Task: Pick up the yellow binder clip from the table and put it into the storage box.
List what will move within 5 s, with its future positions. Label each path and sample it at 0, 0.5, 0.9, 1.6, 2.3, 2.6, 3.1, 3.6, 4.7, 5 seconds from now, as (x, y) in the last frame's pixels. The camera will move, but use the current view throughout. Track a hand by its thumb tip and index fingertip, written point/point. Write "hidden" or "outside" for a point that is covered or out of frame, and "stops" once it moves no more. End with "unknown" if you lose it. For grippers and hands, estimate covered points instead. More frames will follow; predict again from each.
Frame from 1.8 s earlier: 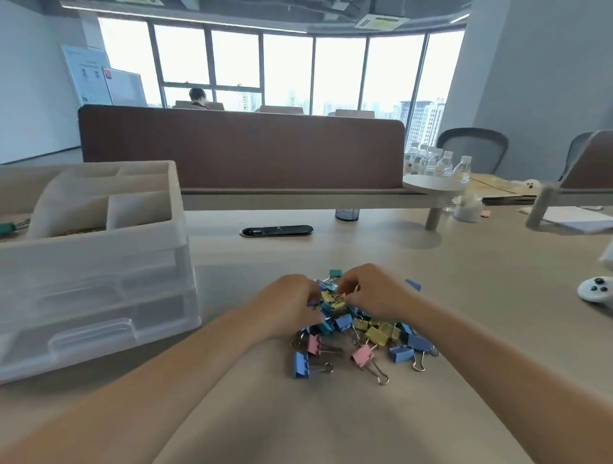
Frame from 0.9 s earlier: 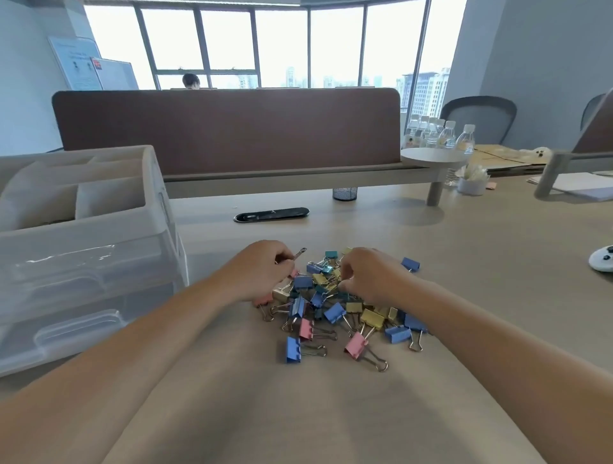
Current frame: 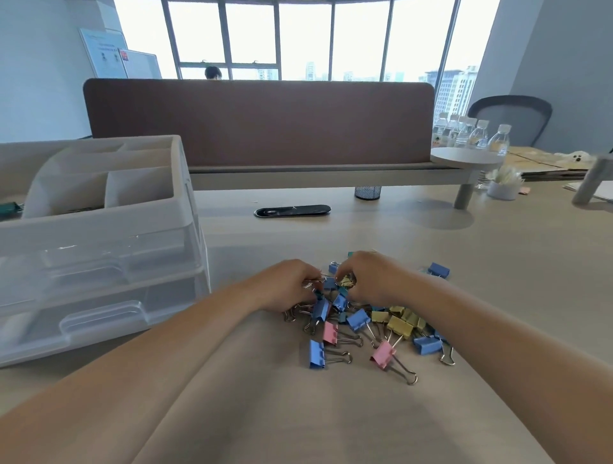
bunch of teal binder clips: (311, 283) (311, 265) (301, 249) (118, 179) outside outside hidden hidden hidden hidden
bunch of teal binder clips: (347, 280) (345, 284) (348, 270) (178, 188) outside outside hidden hidden hidden hidden
handful of teal binder clips: hidden hidden hidden hidden hidden hidden hidden hidden (382, 289) (378, 266)
handful of teal binder clips: hidden hidden hidden hidden hidden hidden hidden hidden (403, 279) (404, 295)
left hand: (314, 293)/(315, 290) (314, 269)/(309, 275) (300, 253)/(303, 262) (89, 171)/(116, 185) outside outside (167, 189)/(183, 214) (340, 253)/(343, 255) (380, 294)/(388, 290) (386, 268)/(385, 263)
right hand: (348, 291)/(333, 278) (337, 294)/(335, 281) (336, 281)/(341, 279) (180, 192)/(173, 189) outside outside (216, 185)/(216, 203) (375, 250)/(370, 254) (407, 300)/(417, 301) (403, 302)/(397, 295)

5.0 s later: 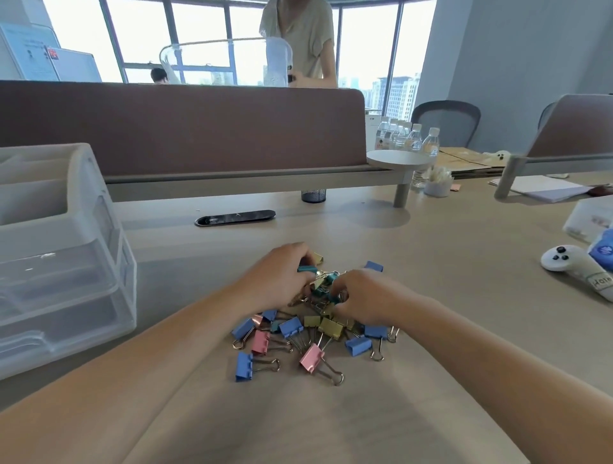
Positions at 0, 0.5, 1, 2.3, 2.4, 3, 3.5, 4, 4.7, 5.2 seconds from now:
handful of teal binder clips: (307, 270) (318, 256) hidden hidden hidden hidden hidden (318, 300) (282, 272) (274, 268)
handful of teal binder clips: (336, 296) hidden hidden (347, 269) (349, 266) (351, 267) (351, 268) (353, 263) (319, 284) (315, 289)
left hand: (315, 271)/(314, 266) (316, 261)/(325, 259) (340, 291)/(331, 284) (342, 300)/(333, 289) (339, 293)/(333, 289) (320, 299)/(338, 291) (325, 301)/(341, 296) (316, 298)/(325, 292) (287, 277)/(293, 273) (275, 269)/(282, 268)
right hand: (334, 303)/(330, 297) (343, 266)/(350, 269) (336, 267)/(336, 271) (334, 277)/(343, 271) (335, 271)/(344, 267) (336, 273)/(345, 277) (339, 274)/(346, 279) (339, 269)/(349, 275) (319, 295)/(313, 285) (308, 301)/(303, 290)

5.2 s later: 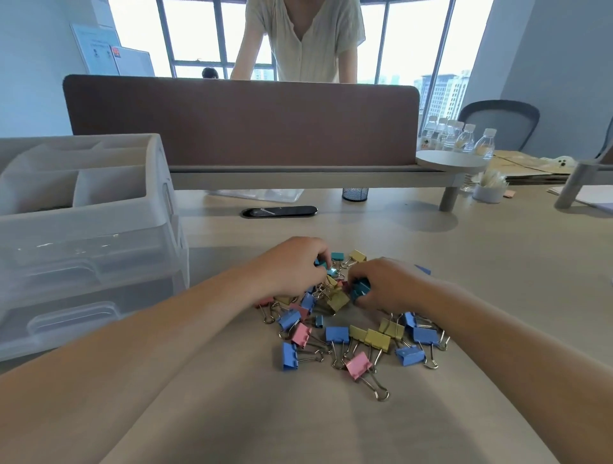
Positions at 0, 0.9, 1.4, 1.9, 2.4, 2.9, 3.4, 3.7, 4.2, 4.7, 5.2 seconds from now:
handful of teal binder clips: (322, 263) (100, 205) outside outside hidden hidden hidden hidden hidden hidden hidden
handful of teal binder clips: (359, 288) (291, 218) outside outside hidden hidden hidden hidden hidden hidden hidden
bunch of small teal binder clips: hidden hidden hidden hidden hidden hidden (353, 284) (354, 284) (354, 244) (337, 260) (356, 248)
left hand: (325, 264)/(331, 264) (228, 194)/(234, 210) outside outside outside (271, 210)/(278, 222) (331, 257)/(341, 251) (327, 269)/(342, 262) (333, 240)/(333, 236) (334, 264)/(313, 264) (325, 268)/(332, 255)
right hand: (353, 299)/(349, 288) (267, 204)/(267, 217) outside outside outside (300, 171)/(291, 224) (363, 282)/(353, 271) (352, 290)/(355, 282) (352, 248)/(341, 236) (341, 257)/(338, 253) (360, 248)/(344, 246)

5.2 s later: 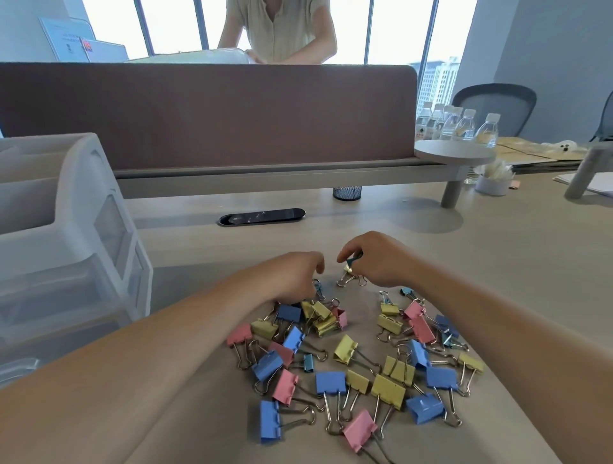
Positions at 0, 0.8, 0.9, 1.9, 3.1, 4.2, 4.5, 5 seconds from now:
bunch of small teal binder clips: (318, 287) (332, 268) (336, 271) (379, 296) hidden (51, 176) outside outside
bunch of small teal binder clips: (351, 261) hidden hidden (395, 305) (447, 328) (127, 215) outside outside
left hand: (314, 288)/(322, 271) (335, 274)/(335, 273) (340, 271)/(340, 270) (388, 304)/(390, 295) (429, 311)/(425, 310) (6, 180)/(19, 198) outside outside
right hand: (355, 262)/(336, 260) (368, 297)/(406, 293) (365, 308)/(406, 301) (396, 302)/(402, 305) (444, 346)/(445, 330) (45, 173)/(96, 211) outside outside

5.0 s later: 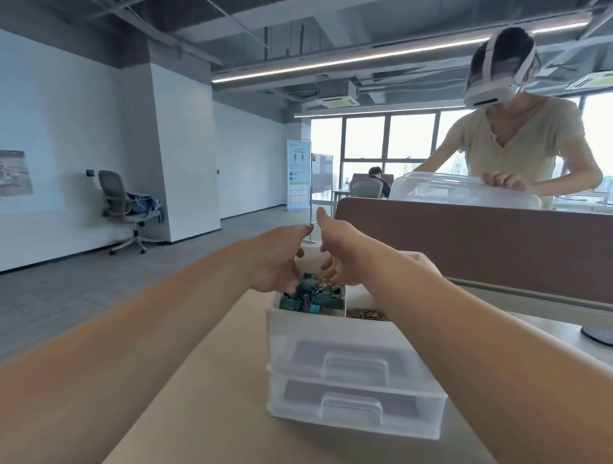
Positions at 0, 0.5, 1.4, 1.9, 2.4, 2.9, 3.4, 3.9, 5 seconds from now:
bunch of blue binder clips: hidden hidden outside outside outside outside (589, 449) outside (526, 353)
bunch of blue binder clips: hidden hidden outside outside outside outside outside outside (579, 344)
left hand: (311, 228)/(305, 262) (437, 286)/(440, 304) outside outside outside outside (585, 458)/(596, 453) outside/(573, 454) (539, 329)/(515, 339)
right hand: (318, 211)/(320, 243) (466, 252)/(446, 298) outside outside outside outside outside (603, 440)/(603, 435) (542, 318)/(558, 332)

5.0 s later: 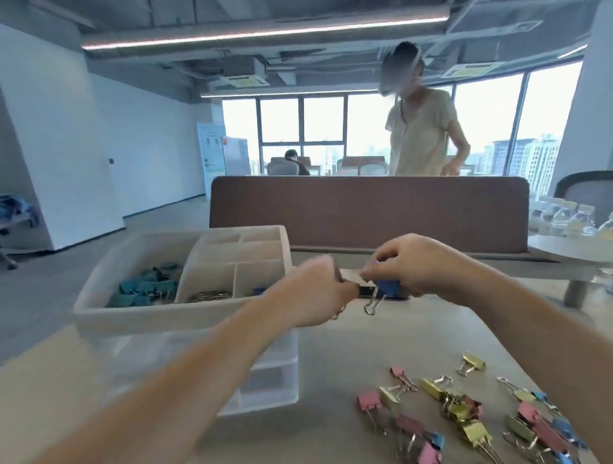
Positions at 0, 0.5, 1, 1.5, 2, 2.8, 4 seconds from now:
bunch of blue binder clips: (339, 306) (230, 230) (226, 247) (228, 258) hidden hidden hidden
bunch of blue binder clips: (385, 289) (257, 240) (245, 253) hidden hidden hidden hidden
blue binder clip: outside outside outside outside outside outside (590, 448)
blue binder clip: hidden hidden hidden hidden (601, 459) (607, 442) outside
left hand: (352, 281)/(338, 294) (241, 227)/(234, 224) (232, 251)/(237, 247) (246, 239)/(245, 235) (436, 329)/(421, 332) outside/(565, 459) outside
right hand: (358, 271)/(372, 281) (242, 221)/(257, 232) (246, 252)/(239, 236) (271, 232)/(261, 237) (441, 327)/(433, 330) (585, 443)/(565, 416) outside

